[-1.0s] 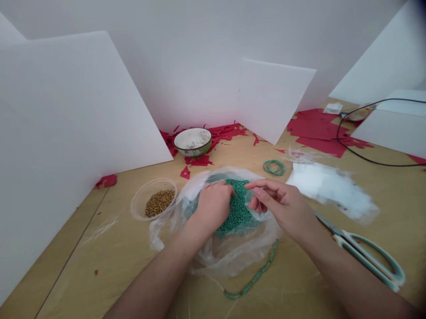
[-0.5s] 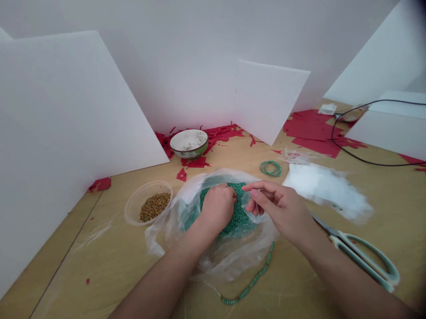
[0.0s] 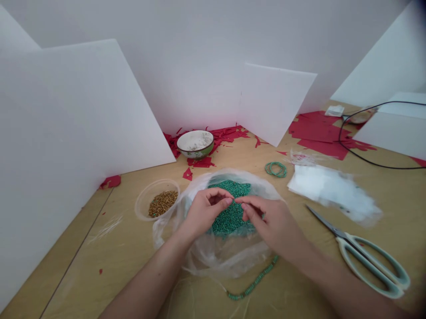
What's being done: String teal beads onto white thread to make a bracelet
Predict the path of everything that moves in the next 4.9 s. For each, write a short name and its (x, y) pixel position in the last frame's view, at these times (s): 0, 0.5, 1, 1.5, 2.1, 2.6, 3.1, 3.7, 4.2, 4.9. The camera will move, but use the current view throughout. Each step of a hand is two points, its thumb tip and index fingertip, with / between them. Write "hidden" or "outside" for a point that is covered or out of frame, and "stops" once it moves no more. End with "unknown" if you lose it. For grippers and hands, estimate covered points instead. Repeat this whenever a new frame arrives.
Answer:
white thread strung with teal beads: (256, 283) (255, 283) (257, 282) (257, 283) (255, 275) (260, 281) (263, 280) (264, 280) (254, 288) (251, 289)
left hand: (234, 199)/(234, 200) (238, 204)/(237, 205) (243, 204)/(244, 209) (245, 212)/(244, 217) (251, 222)/(250, 228) (265, 249)/(265, 253) (249, 219)/(252, 224) (238, 195)/(239, 194) (209, 196)/(226, 197) (209, 198)/(229, 198)
right hand: (244, 205)/(235, 205) (244, 209)/(236, 216) (239, 205)/(240, 197) (245, 207)/(246, 213) (290, 175)/(291, 185) (268, 202)/(264, 203) (276, 227)/(265, 221) (265, 224)/(256, 222) (246, 208)/(235, 202) (246, 214)/(239, 216)

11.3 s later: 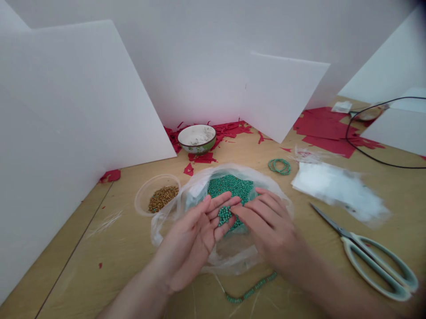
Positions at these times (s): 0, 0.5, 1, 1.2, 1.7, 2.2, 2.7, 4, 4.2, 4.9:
left hand: (212, 196)/(231, 194) (208, 193)/(227, 191) (210, 194)/(229, 192) (210, 195)/(229, 192) (216, 200)/(230, 200) (226, 197)/(236, 191) (231, 203)/(232, 207) (233, 207)/(232, 213) (234, 208)/(233, 214) (217, 198)/(218, 203)
right hand: (248, 218)/(233, 210) (253, 214)/(237, 208) (253, 214)/(236, 208) (251, 214)/(236, 209) (248, 214)/(235, 207) (248, 210)/(245, 199) (245, 213)/(246, 202) (246, 217)/(246, 216) (245, 219)/(245, 216) (240, 216)/(242, 220)

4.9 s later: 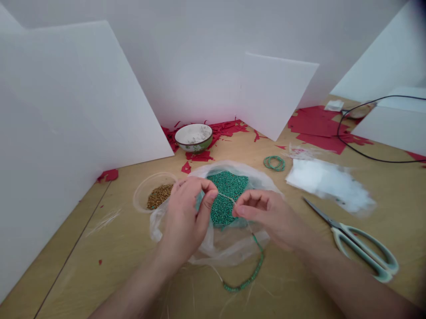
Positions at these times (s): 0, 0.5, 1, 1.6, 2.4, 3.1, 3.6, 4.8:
white thread strung with teal beads: (254, 276) (244, 274) (254, 276) (260, 271) (259, 275) (257, 275) (259, 275) (260, 272)
left hand: (213, 192)/(214, 196) (194, 182)/(194, 184) (231, 203)/(232, 208) (240, 210)/(241, 212) (233, 194)/(233, 200) (231, 194)/(234, 198) (235, 195)/(235, 201) (254, 230)/(254, 233)
right hand: (235, 208)/(236, 212) (231, 218)/(228, 222) (241, 214)/(238, 214) (247, 199)/(247, 203) (239, 202)/(239, 205) (236, 207)/(237, 209) (235, 205)/(237, 206) (266, 182)/(266, 186)

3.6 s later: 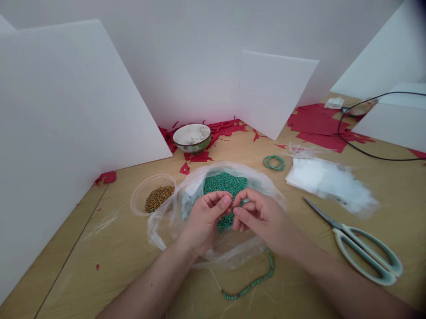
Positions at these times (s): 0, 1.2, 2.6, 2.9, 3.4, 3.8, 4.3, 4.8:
white thread strung with teal beads: (258, 281) (260, 278) (259, 294) stops
left hand: (234, 198)/(234, 203) (254, 233)/(254, 236) (208, 188)/(225, 191) (204, 191)/(222, 192) (205, 192)/(224, 194) (206, 193)/(225, 194) (206, 193)/(219, 193) (206, 193)/(217, 193)
right hand: (234, 207)/(236, 209) (266, 184)/(265, 188) (243, 203)/(238, 199) (242, 204)/(237, 207) (244, 204)/(237, 204) (242, 204)/(236, 204) (241, 207)/(229, 200) (239, 208)/(233, 208)

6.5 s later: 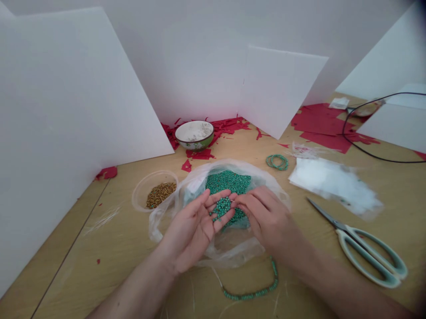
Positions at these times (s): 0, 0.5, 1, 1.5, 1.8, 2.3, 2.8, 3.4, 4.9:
handful of teal beads: (223, 206) (224, 208) (224, 209) (225, 210) (226, 212) (225, 212) (224, 210) (225, 211) (228, 218)
left hand: (211, 191)/(225, 190) (212, 191)/(225, 193) (214, 193)/(227, 193) (218, 197)/(230, 196) (221, 199)/(230, 199) (219, 198)/(227, 198) (217, 196)/(226, 196) (220, 198)/(229, 196) (228, 204)/(236, 202)

